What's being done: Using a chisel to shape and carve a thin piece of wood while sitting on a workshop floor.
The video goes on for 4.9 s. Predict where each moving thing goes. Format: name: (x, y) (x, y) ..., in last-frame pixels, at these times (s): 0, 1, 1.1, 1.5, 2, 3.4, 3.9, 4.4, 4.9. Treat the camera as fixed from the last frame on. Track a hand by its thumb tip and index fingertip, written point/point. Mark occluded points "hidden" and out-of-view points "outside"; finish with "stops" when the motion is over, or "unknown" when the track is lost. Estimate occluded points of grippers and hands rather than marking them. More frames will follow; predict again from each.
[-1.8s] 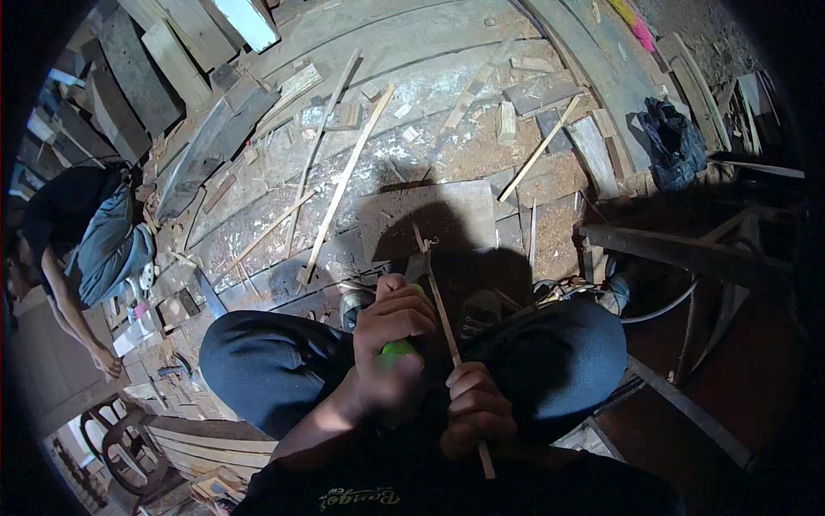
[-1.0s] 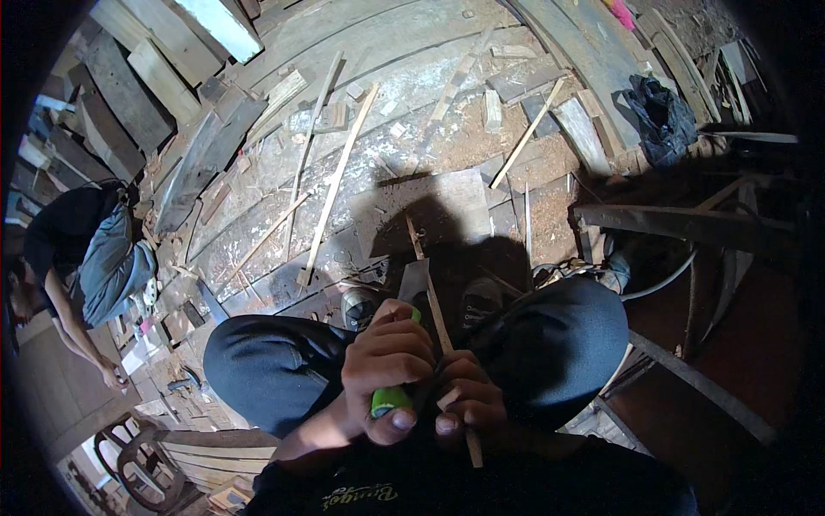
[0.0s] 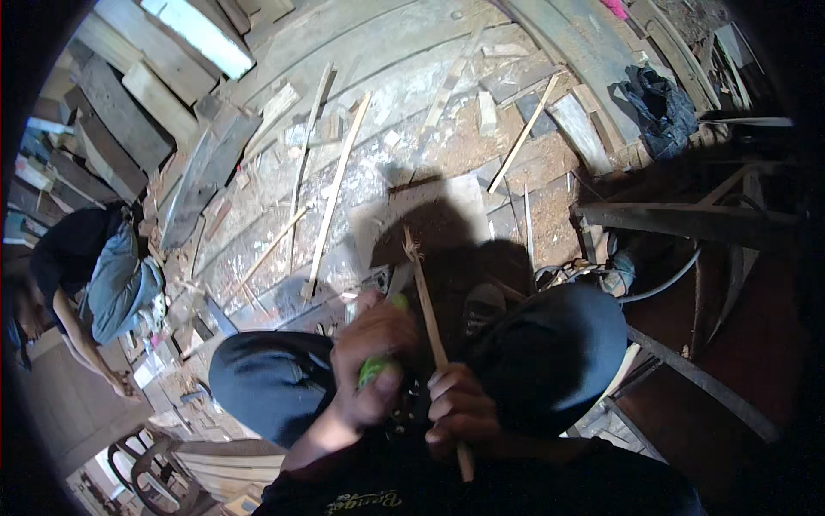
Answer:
chisel with green and black handle: (391, 322) (375, 330) (370, 332) (371, 332) (376, 329) (376, 322) (374, 340) (381, 324) (421, 316)
thin tapered wooden strip: (438, 351) (407, 353) (403, 354) (404, 351) (399, 350) (401, 363) (414, 362) (422, 358) (431, 353)
left hand: (401, 395)/(415, 365) (372, 364)/(361, 328) (371, 361)/(362, 329) (358, 369)/(359, 329) (367, 358)/(370, 324) (372, 346)/(373, 317) (365, 367)/(365, 335) (384, 375)/(376, 326) (389, 382)/(402, 356)
right hand: (419, 442)/(436, 433) (357, 451)/(393, 440) (355, 454)/(389, 442) (355, 462)/(381, 447) (359, 468)/(371, 453) (356, 458)/(382, 456) (368, 430)/(398, 435) (372, 437)/(411, 438) (381, 437)/(421, 437)

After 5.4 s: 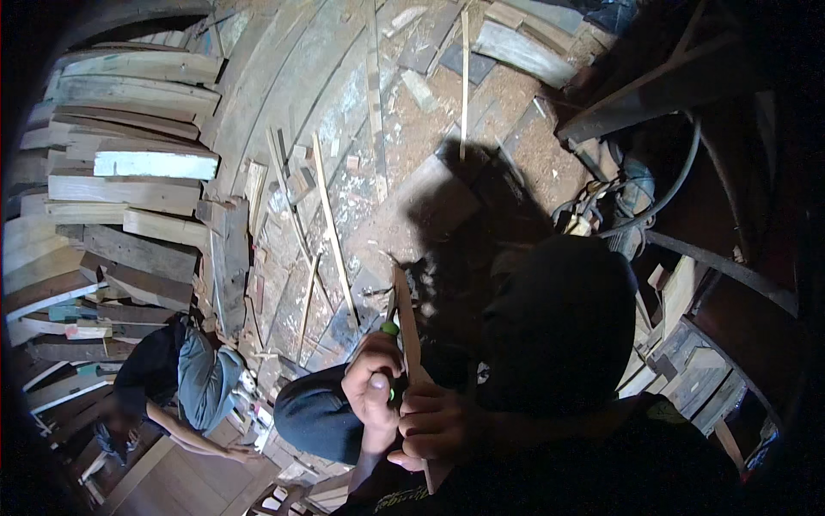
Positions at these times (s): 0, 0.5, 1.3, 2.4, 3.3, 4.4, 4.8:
chisel with green and black handle: (389, 333) (386, 354) (348, 350) (381, 346) (260, 331) (188, 317) (250, 331)
thin tapered wooden strip: (412, 364) (409, 373) (406, 379) (407, 376) (363, 439) (403, 167) (366, 228)
left hand: (381, 375)/(397, 368) (364, 405)/(384, 397) (302, 389)/(325, 385) (375, 393)/(396, 377) (286, 325)/(260, 306) (149, 297)/(151, 291) (161, 301)/(176, 273)
right hand: (387, 454)/(424, 444) (388, 465)/(407, 452) (391, 466)/(407, 458) (399, 463)/(419, 451) (295, 446)/(339, 429) (347, 24)/(387, 46) (295, 137)/(331, 143)

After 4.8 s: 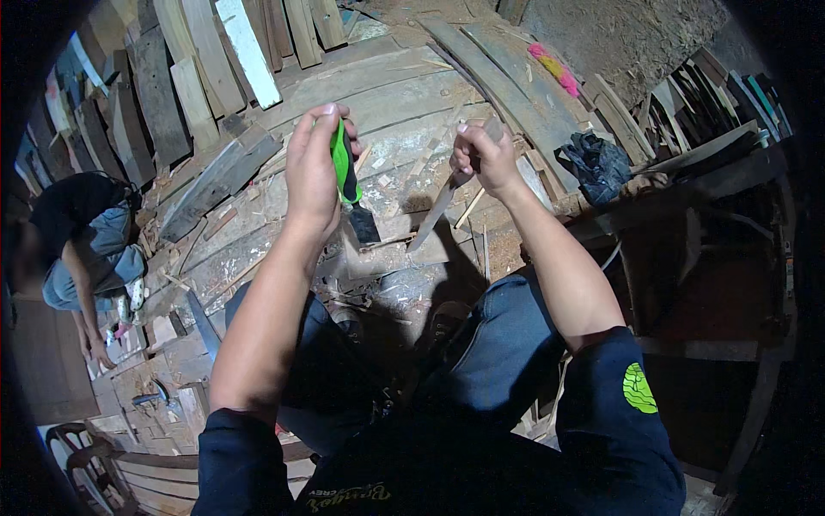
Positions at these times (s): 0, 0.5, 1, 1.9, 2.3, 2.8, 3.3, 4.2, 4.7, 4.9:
chisel with green and black handle: (348, 184) (385, 222) (394, 225) (396, 227) (394, 227) (401, 228) (380, 232) (390, 223) (379, 237) (396, 224)
thin tapered wooden strip: (445, 196) (445, 192) (437, 191) (442, 197) (439, 198) (442, 203) (431, 205) stops
left hand: (330, 101)/(346, 106) (352, 191)/(366, 198) (383, 203)/(392, 213) (375, 201)/(388, 211) (394, 208)/(401, 219) (406, 215)/(412, 223) (364, 207)/(375, 215) (402, 212)/(406, 220) (351, 210)/(362, 216) (407, 212)/(412, 222)
right hand: (461, 127)/(471, 144) (448, 135)/(459, 156) (431, 141)/(443, 160) (432, 152)/(444, 172) (434, 156)/(447, 178) (441, 162)/(455, 181) (430, 163)/(440, 184) (425, 153)/(435, 174) (432, 156)/(442, 178) (429, 151)/(441, 177)

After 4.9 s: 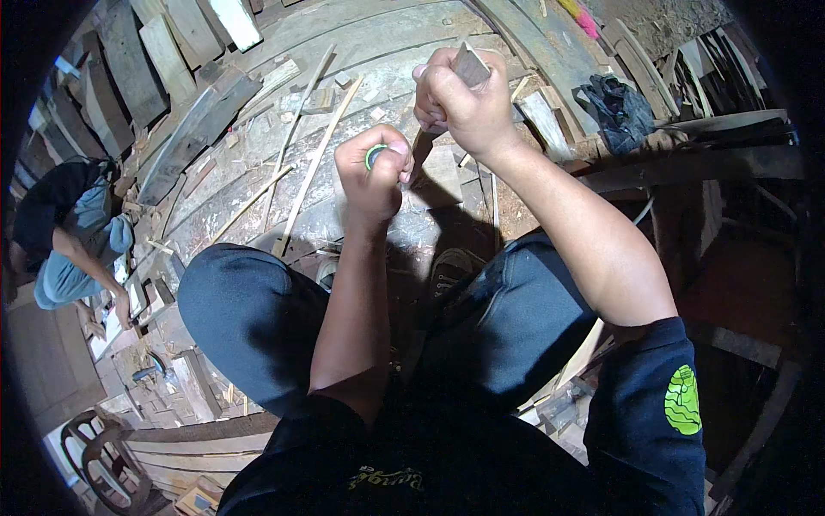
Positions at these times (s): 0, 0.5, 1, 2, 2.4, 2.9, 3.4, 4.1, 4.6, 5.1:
chisel with green and black handle: (383, 161) (362, 177) (378, 153) (389, 161) (393, 177) (378, 150) (376, 164) (339, 141) outside (237, 67)
thin tapered wooden strip: (428, 133) (429, 129) (436, 118) (448, 121) (452, 121) (442, 117) (427, 123) (477, 76) (548, 53) (518, 46)
left hand: (398, 146)/(404, 159) (342, 155)/(353, 161) (355, 123)/(376, 134) (378, 131)/(390, 144) (380, 137)/(390, 146) (378, 131)/(388, 145) (361, 133)/(375, 149) (347, 112)/(359, 127) outside (266, 52)/(266, 39)
right hand: (424, 67)/(441, 100) (429, 65)/(442, 94) (437, 36)/(443, 58) (474, 35)/(482, 63) (475, 38)/(488, 66) (467, 41)/(477, 69) (424, 62)/(440, 87) (547, 11)/(552, 50) (713, 94)/(700, 109) (726, 112)/(712, 130)

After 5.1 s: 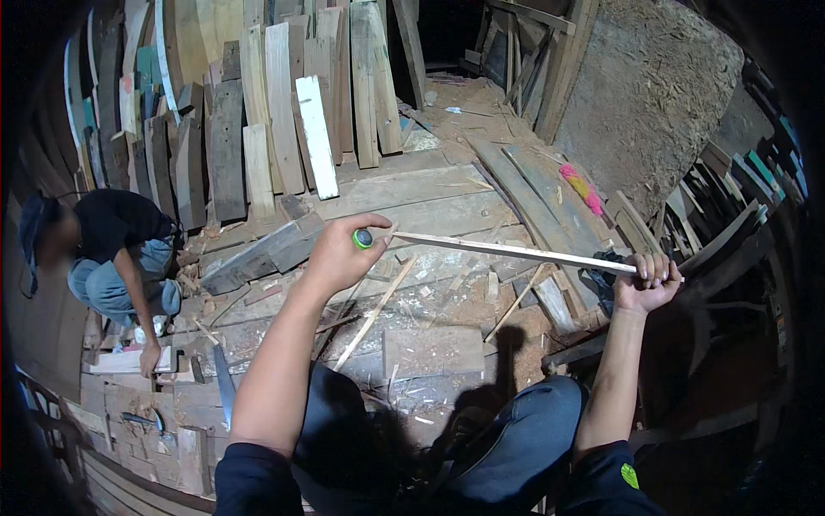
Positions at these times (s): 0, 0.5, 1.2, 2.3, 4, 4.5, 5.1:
chisel with green and black handle: (361, 241) (366, 244) (389, 255) (350, 264) (443, 354) (436, 336) (464, 371)
thin tapered wooden strip: (535, 254) (535, 258) (547, 256) (459, 398) (441, 416) (451, 413) (447, 420)
left hand: (384, 240)/(383, 228) (390, 242)/(388, 236) (411, 256)/(405, 254) (355, 203)/(356, 213) (419, 331)/(429, 347) (414, 303)/(411, 312) (460, 386)/(447, 398)
right hand: (675, 261)/(665, 281) (673, 259)/(662, 278) (683, 265)/(669, 285) (477, 439)/(486, 443) (411, 464)/(431, 466) (425, 460)/(448, 461) (418, 466)/(441, 466)

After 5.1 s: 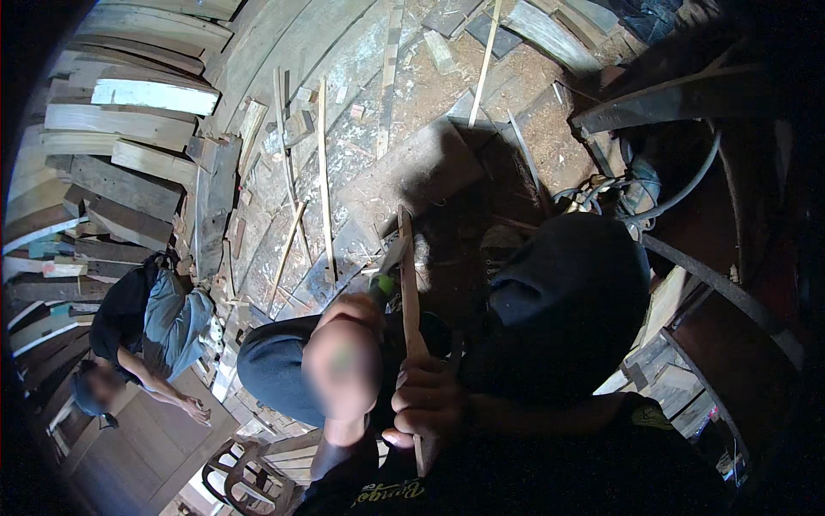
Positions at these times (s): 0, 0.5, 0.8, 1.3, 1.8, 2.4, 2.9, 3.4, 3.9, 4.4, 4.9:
chisel with green and black handle: (379, 290) (385, 280) (380, 275) (354, 296) (369, 292) (371, 287) (360, 281) (362, 292) (370, 276) (358, 284) (339, 286)
thin tapered wooden strip: (414, 335) (411, 333) (411, 332) (395, 345) (396, 344) (399, 343) (399, 341) (401, 344) (399, 341) (398, 343) (401, 335)
left hand: (361, 348)/(369, 347) (392, 329)/(386, 329) (382, 333)/(380, 332) (331, 342)/(343, 344) (377, 343)/(375, 342) (377, 332)/(376, 336) (341, 308)/(350, 315) (353, 322)/(361, 331) (375, 306)/(379, 315) (329, 301)/(347, 313) (302, 321)/(326, 329)
right hand: (381, 430)/(410, 421) (379, 437)/(402, 426) (377, 434)/(402, 426) (368, 434)/(394, 425) (371, 435)/(396, 427) stops

